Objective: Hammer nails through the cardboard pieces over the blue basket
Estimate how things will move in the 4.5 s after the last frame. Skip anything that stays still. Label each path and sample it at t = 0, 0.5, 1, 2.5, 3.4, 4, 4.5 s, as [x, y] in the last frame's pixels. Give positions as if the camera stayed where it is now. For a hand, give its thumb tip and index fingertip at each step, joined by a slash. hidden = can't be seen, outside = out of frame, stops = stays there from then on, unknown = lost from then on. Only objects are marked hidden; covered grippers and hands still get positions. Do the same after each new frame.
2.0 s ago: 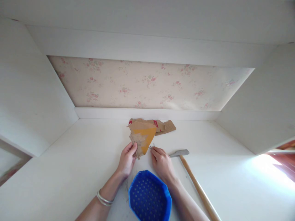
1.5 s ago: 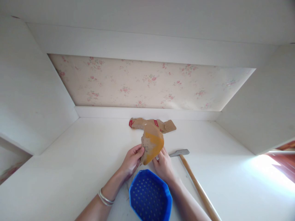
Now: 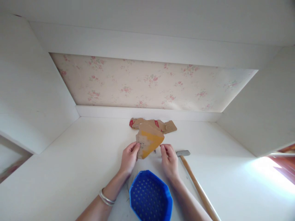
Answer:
torn cardboard piece with yellow patch: [149, 140] [155, 145] [132, 135] [153, 141] [155, 138] [130, 133] [124, 141]
left hand: [141, 144]/[143, 143] [149, 152]/[150, 152] [127, 139]/[129, 140] [147, 150]/[148, 152] [148, 151]/[149, 156] [127, 141]/[129, 144] [120, 152]/[120, 158]
right hand: [161, 149]/[157, 150] [152, 154]/[147, 152] [156, 153]/[149, 150] [153, 156]/[150, 161] [151, 155]/[147, 149] [158, 153]/[152, 149] [152, 151]/[153, 144]

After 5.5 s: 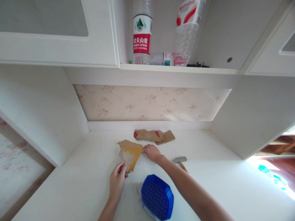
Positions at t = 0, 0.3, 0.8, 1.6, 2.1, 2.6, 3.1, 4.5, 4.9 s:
torn cardboard piece with yellow patch: [130, 154] [130, 154] [130, 157] [123, 167] [153, 182] [159, 203] [157, 207] [159, 196] [162, 196]
left hand: [127, 163]/[126, 166] [128, 164]/[127, 168] [127, 167]/[126, 169] [119, 182]/[117, 180] [146, 191]/[146, 190] [146, 194]/[143, 183] [138, 188]/[137, 182] [166, 209]/[167, 200] [164, 198]/[169, 194]
right hand: [142, 155]/[142, 151] [151, 153]/[149, 149] [161, 158]/[160, 156] [152, 159]/[153, 156] [172, 156]/[167, 159] [175, 186]/[172, 182] [173, 190]/[168, 182] [158, 160]/[159, 158] [166, 159]/[163, 156]

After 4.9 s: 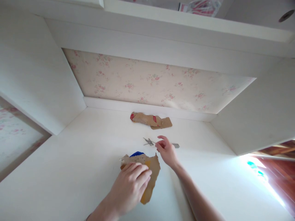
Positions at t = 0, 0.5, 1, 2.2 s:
hammer with wooden handle: [177, 147] [177, 147] [177, 147] [182, 168]
single steel nail: [154, 143] [157, 155] [150, 158] [153, 157]
left hand: [147, 177]/[153, 174] [142, 155]/[143, 150] [142, 155]/[145, 152] [150, 158]/[152, 161]
right hand: [157, 143]/[156, 140] [161, 157]/[157, 157] [155, 158]/[150, 158] [180, 172]/[180, 172]

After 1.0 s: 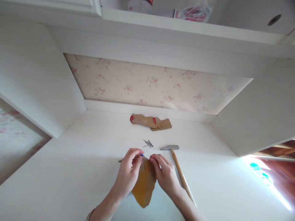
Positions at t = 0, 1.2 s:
left hand: [141, 156]/[144, 154] [149, 160]/[151, 162]
right hand: [154, 159]/[149, 160] [180, 174]/[180, 174]

